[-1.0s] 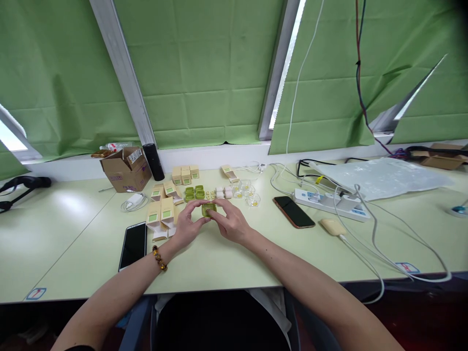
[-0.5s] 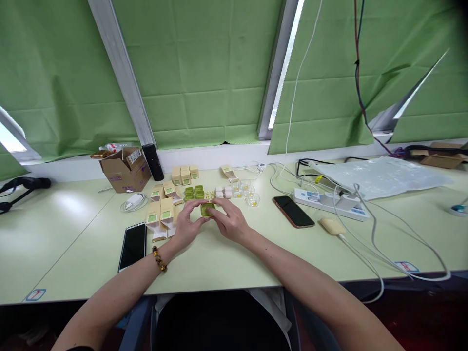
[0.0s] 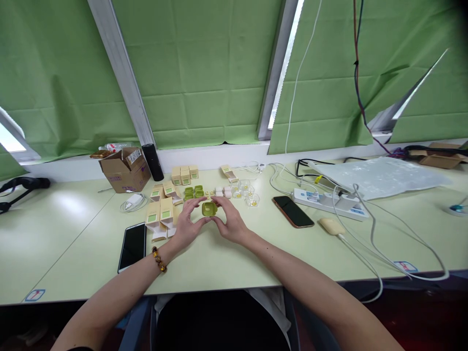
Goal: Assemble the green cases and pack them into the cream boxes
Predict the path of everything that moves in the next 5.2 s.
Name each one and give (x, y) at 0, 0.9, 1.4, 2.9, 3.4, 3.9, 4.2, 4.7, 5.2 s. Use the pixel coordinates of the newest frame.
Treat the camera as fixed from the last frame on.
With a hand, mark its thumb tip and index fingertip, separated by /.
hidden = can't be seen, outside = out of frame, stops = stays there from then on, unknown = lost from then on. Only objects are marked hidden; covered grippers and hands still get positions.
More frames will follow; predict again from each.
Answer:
green case: (209, 209) (221, 197) (212, 200) (197, 200) (197, 200) (198, 200) (197, 200) (198, 202) (202, 202)
white round insert: (219, 193) (219, 193) (219, 193) (219, 196) (220, 191) (228, 192) (227, 193) (218, 201) (216, 205)
left hand: (209, 216)/(205, 199) (202, 210)/(204, 203) (207, 210)/(205, 201) (198, 205)/(196, 196) (197, 204)/(195, 196) (198, 205)/(196, 196) (198, 205)/(196, 196) (200, 206)/(195, 196) (203, 210)/(197, 197)
right hand: (212, 216)/(210, 199) (227, 192)/(218, 199) (211, 209)/(219, 205) (223, 201)/(219, 198) (220, 195)/(223, 189) (234, 191)/(230, 195) (232, 195)/(228, 193) (218, 208)/(220, 197) (215, 211)/(216, 199)

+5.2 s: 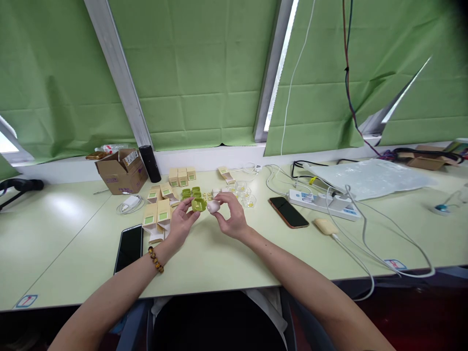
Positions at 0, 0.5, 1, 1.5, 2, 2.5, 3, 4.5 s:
white round insert: (214, 207) (213, 200) (212, 203) (209, 208) (208, 209) (207, 209) (206, 210) (204, 213)
left hand: (200, 211)/(195, 199) (198, 208)/(204, 204) (191, 204)/(198, 207) (200, 209)/(201, 204) (202, 210)/(202, 206) (203, 211)/(200, 200) (205, 215)/(199, 200) (206, 212)/(207, 216)
right hand: (212, 212)/(213, 201) (212, 203)/(212, 197) (213, 202)/(211, 203) (206, 209)/(205, 208) (205, 209)/(204, 210) (204, 210)/(203, 209) (204, 209)/(203, 213) (208, 216)/(201, 205)

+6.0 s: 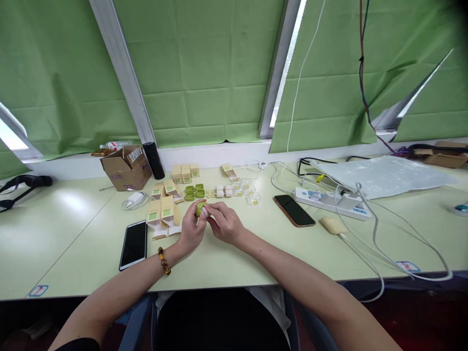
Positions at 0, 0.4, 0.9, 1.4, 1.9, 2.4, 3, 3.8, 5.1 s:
white round insert: (205, 212) (204, 209) (201, 207) (202, 208) (203, 209) (202, 210) (203, 210) (198, 202) (198, 201)
clear plastic lid: (253, 199) (253, 199) (253, 199) (253, 199) (253, 199) (253, 199) (253, 199) (253, 199) (224, 195)
left hand: (205, 211)/(205, 201) (210, 212)/(209, 206) (206, 208)/(205, 207) (206, 207)/(205, 206) (208, 210)/(207, 207) (207, 205)/(207, 208) (208, 205)/(209, 207) (196, 202)/(197, 202) (194, 201)/(196, 200)
right hand: (209, 216)/(204, 205) (207, 216)/(206, 196) (207, 217)/(204, 201) (206, 218)/(204, 202) (207, 217)/(203, 204) (206, 218)/(203, 205) (206, 218)/(203, 205) (217, 213)/(216, 205) (229, 187)/(226, 193)

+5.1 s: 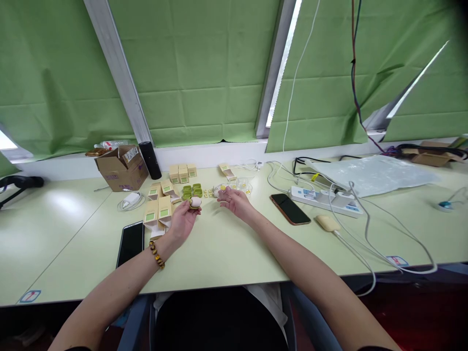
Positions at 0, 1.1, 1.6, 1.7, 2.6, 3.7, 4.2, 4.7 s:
green case: (195, 205) (195, 205) (195, 204) (194, 204) (189, 198) (201, 204) (204, 204) (208, 200)
clear plastic lid: (222, 194) (215, 195) (214, 202) (211, 207) (216, 195) (206, 208) (206, 209) (208, 205)
left hand: (191, 201)/(193, 199) (190, 200)/(193, 200) (190, 201)/(192, 200) (190, 201)/(191, 200) (192, 201)/(187, 190) (201, 209)/(199, 195) (203, 210)/(199, 195) (205, 212)/(201, 201)
right hand: (226, 186)/(223, 193) (222, 195)/(220, 195) (217, 206)/(215, 203) (217, 208)/(214, 206) (216, 200)/(222, 195) (206, 214)/(205, 202) (206, 214)/(205, 201) (205, 210)/(213, 202)

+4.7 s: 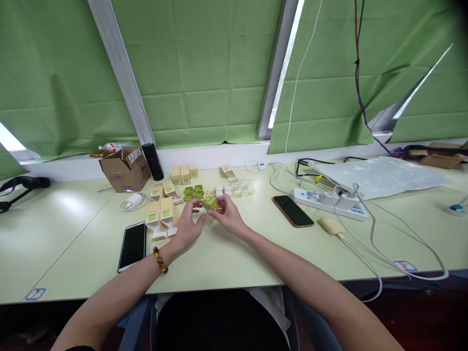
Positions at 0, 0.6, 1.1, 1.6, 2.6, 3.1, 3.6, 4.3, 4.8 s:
green case: (210, 202) (207, 203) (207, 203) (234, 194) (223, 193) (211, 201) (202, 207) (209, 219) (211, 221)
clear plastic lid: (210, 207) (207, 208) (208, 208) (236, 200) (223, 198) (211, 207) (203, 212) (210, 224) (211, 226)
cream paper box: (228, 173) (228, 173) (228, 173) (228, 173) (228, 173) (228, 173) (228, 173) (227, 170) (226, 159)
left hand: (206, 213)/(203, 202) (206, 210)/(203, 199) (205, 211)/(203, 198) (205, 211)/(204, 202) (204, 211)/(204, 203) (209, 216)/(208, 198) (209, 214)/(205, 202) (215, 230)/(208, 217) (217, 230)/(210, 210)
right hand: (207, 211)/(215, 203) (212, 207)/(210, 195) (207, 213)/(209, 196) (237, 190)/(224, 188) (230, 191)/(225, 187) (209, 208)/(213, 197) (219, 199)/(214, 197) (232, 178)/(232, 176) (228, 168)/(229, 159)

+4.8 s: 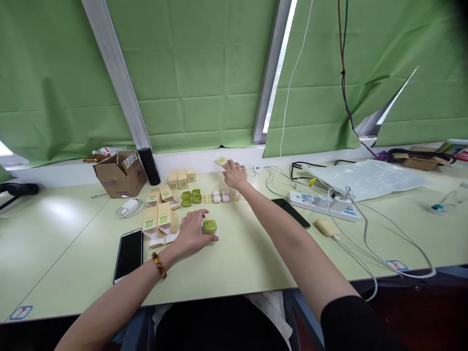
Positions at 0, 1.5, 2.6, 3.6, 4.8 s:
cream paper box: (223, 163) (212, 189) (201, 204) (211, 218) (207, 203)
left hand: (216, 236)/(208, 215) (210, 193)/(197, 179) (202, 214)/(197, 202) (197, 225)/(207, 222) (204, 214)/(204, 201)
right hand: (225, 172)/(226, 163) (219, 209)/(214, 192) (223, 213)/(222, 201) (217, 225)/(215, 216) (219, 208)/(215, 199)

